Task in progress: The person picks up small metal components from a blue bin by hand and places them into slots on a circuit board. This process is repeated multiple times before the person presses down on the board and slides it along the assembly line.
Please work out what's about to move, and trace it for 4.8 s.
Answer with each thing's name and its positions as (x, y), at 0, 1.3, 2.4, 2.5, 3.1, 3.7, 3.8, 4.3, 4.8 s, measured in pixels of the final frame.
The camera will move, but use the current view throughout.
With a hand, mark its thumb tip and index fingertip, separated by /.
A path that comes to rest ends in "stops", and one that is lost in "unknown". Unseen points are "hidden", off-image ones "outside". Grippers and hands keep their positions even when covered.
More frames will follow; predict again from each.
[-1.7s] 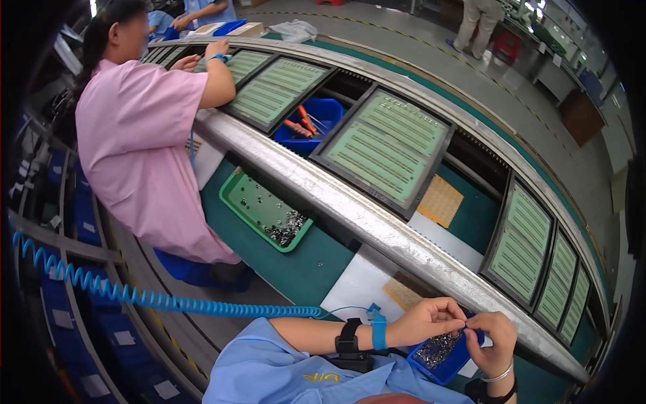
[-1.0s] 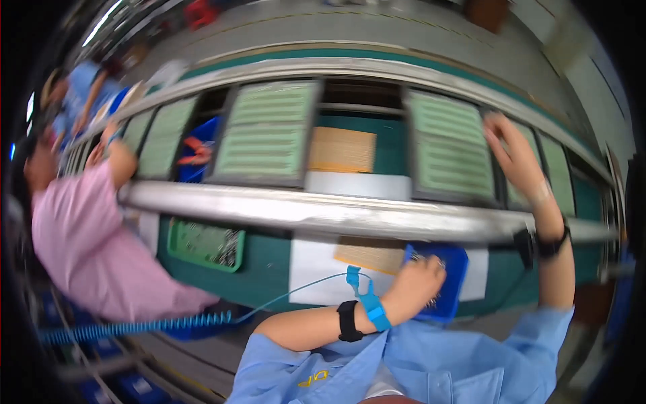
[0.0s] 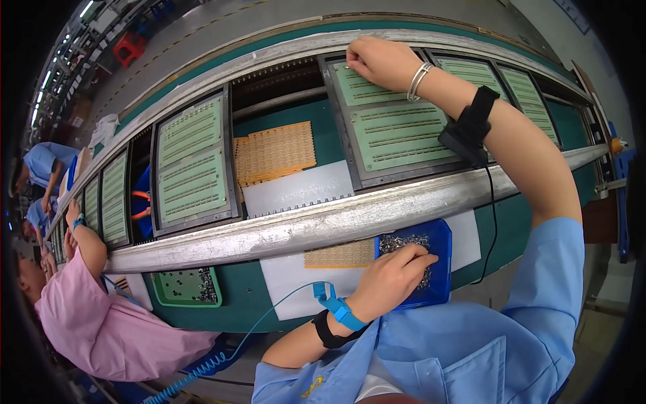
small metal component: hidden (412, 256) (356, 63) (357, 62) hidden hidden hidden hidden hidden
small metal component: hidden hidden hidden hidden (413, 264) (350, 68) (351, 68) (346, 63) hidden
left hand: (423, 270)/(433, 260) (401, 259)/(394, 243) (418, 274)/(427, 261) (418, 274)/(427, 262) (403, 269)/(393, 246) (407, 264)/(409, 259) (409, 264)/(409, 261) (422, 262)/(423, 255) (421, 256)/(426, 247)
right hand: (350, 62)/(356, 59) (423, 245)/(423, 243) (358, 60)/(362, 55) (362, 58)/(365, 53) (425, 265)/(422, 260) (355, 63)/(357, 64) (355, 66)/(357, 66) (352, 63)/(357, 61) (422, 223)/(424, 222)

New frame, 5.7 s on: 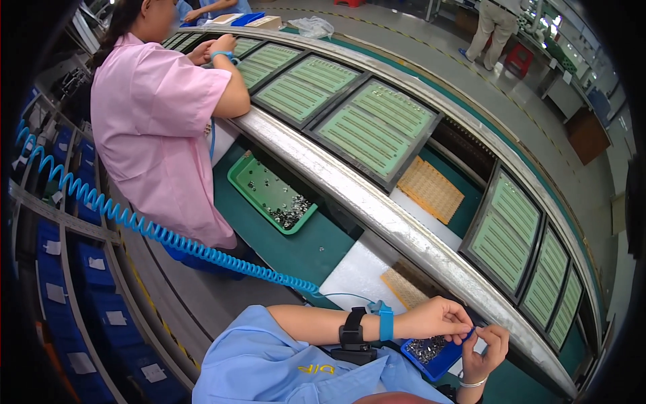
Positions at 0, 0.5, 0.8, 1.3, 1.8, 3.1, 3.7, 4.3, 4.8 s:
small metal component: (474, 328) (469, 334) (467, 334) (525, 258) (518, 198) (508, 187) hidden hidden hidden
small metal component: hidden hidden hidden hidden hidden hidden (468, 324) (518, 191) (509, 186)
left hand: (466, 331)/(470, 330) (465, 335)/(469, 333) (462, 337)/(467, 336) (458, 339)/(462, 336) (459, 345)/(465, 345) (452, 346)/(459, 345) (457, 330)/(465, 324) (452, 331)/(467, 327) (450, 335)/(462, 335)
right hand: (472, 334)/(477, 331) (468, 339)/(476, 336) (470, 339)/(474, 337) (530, 254)/(532, 253) (518, 195)/(520, 195) (511, 188)/(512, 186) (471, 332)/(471, 327) (521, 194)/(522, 195) (513, 189)/(515, 192)

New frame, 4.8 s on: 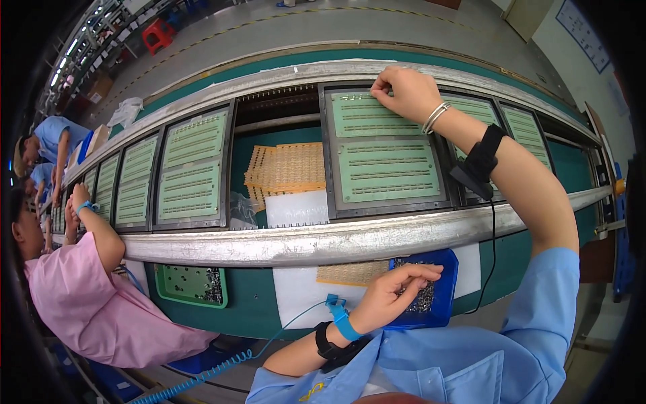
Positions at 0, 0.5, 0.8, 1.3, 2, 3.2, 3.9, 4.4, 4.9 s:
black tray with green circuit boards: (384, 145) (384, 145) (384, 145) (384, 145) (384, 145) (384, 145) (384, 145) (384, 145) (396, 152)
black tray with green circuit boards: (473, 141) (473, 141) (473, 141) (473, 141) (473, 141) (473, 141) (473, 141) (473, 141) (487, 149)
black tray with green circuit boards: (527, 139) (527, 139) (527, 139) (527, 139) (527, 139) (527, 139) (527, 139) (527, 139) (535, 156)
left hand: (420, 283)/(433, 274) (419, 276)/(434, 272) (412, 275)/(426, 262) (412, 296)/(397, 237) (414, 304)/(413, 245) (425, 294)/(428, 285) (430, 296)/(434, 290) (427, 298)/(432, 292) (412, 299)/(413, 294)
right hand: (377, 94)/(382, 93) (373, 91)/(378, 90) (395, 101)/(401, 99) (422, 294)/(413, 291) (423, 303)/(419, 301) (372, 94)/(377, 91) (369, 94)/(374, 92) (378, 98)/(382, 95) (433, 174)/(430, 135)

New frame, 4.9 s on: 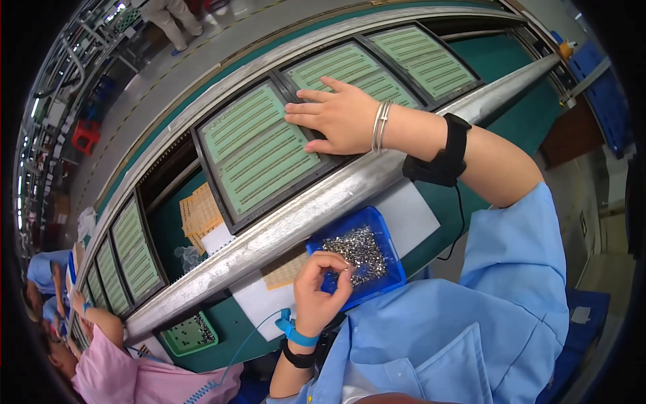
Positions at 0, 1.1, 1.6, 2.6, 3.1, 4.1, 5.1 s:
black tray with green circuit boards: (260, 149) (274, 138) stops
small metal component: (350, 267) (335, 257) (324, 255) (246, 101) hidden hidden hidden
small metal component: hidden hidden hidden hidden (322, 256) (249, 100) hidden
left hand: (351, 271)/(345, 266) (328, 263)/(333, 254) (325, 264)/(317, 257) (349, 261)/(348, 248) (316, 266)/(311, 259) (362, 256)/(360, 248) (318, 258)/(308, 252)
right hand: (313, 145)/(292, 112) (352, 261)/(342, 256) (339, 251)/(332, 249) (247, 99)/(250, 91) (304, 233)/(299, 227) (249, 98)/(255, 93) (314, 244)/(309, 235)

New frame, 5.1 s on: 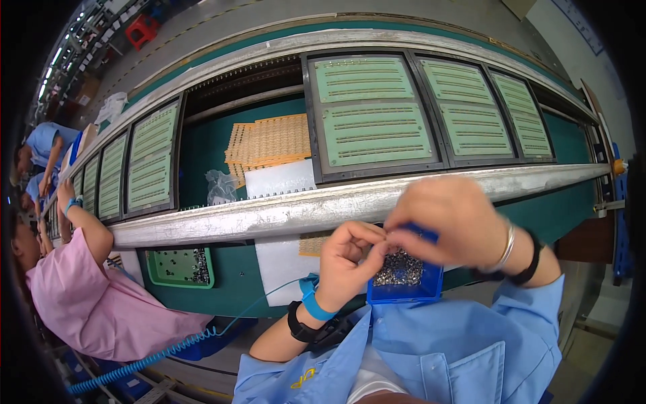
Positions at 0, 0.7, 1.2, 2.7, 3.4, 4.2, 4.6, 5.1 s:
small metal component: (387, 236) (387, 90) (359, 61) hidden hidden hidden hidden hidden
small metal component: hidden hidden hidden (412, 246) (425, 248) (391, 257) (389, 259) (390, 253)
left hand: (386, 249)/(381, 239) (409, 258)/(412, 252) (404, 266)/(407, 258) (409, 255)/(410, 240) (418, 255)/(427, 249) (388, 245)/(393, 241) (383, 256)/(381, 251) (382, 249)/(381, 244)
right hand: (400, 235)/(403, 225) (395, 94)/(398, 90) (361, 61)/(368, 59) (422, 249)/(422, 243) (422, 254)/(429, 248) (401, 260)/(398, 253) (395, 268)/(395, 257) (397, 255)/(397, 248)

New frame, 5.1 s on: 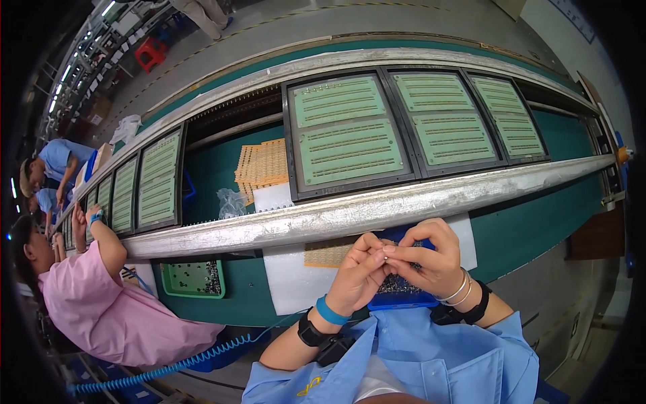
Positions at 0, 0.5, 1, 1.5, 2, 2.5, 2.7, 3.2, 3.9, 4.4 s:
small metal component: (386, 258) (395, 248) (352, 79) (340, 82) hidden hidden hidden hidden hidden hidden
small metal component: hidden hidden hidden hidden (380, 250) (378, 246) (366, 125) (340, 81) hidden hidden
left hand: (378, 254)/(377, 249) (389, 257)/(385, 250) (388, 258)/(392, 250) (390, 261)/(395, 250) (378, 253)/(384, 242) (371, 246)/(378, 238) (376, 263)/(385, 251) (390, 272)/(398, 267) (365, 264)/(360, 273) (370, 274)/(372, 261)
right hand: (393, 259)/(391, 252) (408, 251)/(411, 247) (357, 80)/(362, 79) (345, 78)/(352, 78) (386, 238)/(385, 227) (392, 241)/(396, 236) (370, 130)/(375, 123) (342, 81)/(349, 79) (384, 211)/(378, 197) (379, 271)/(366, 268)

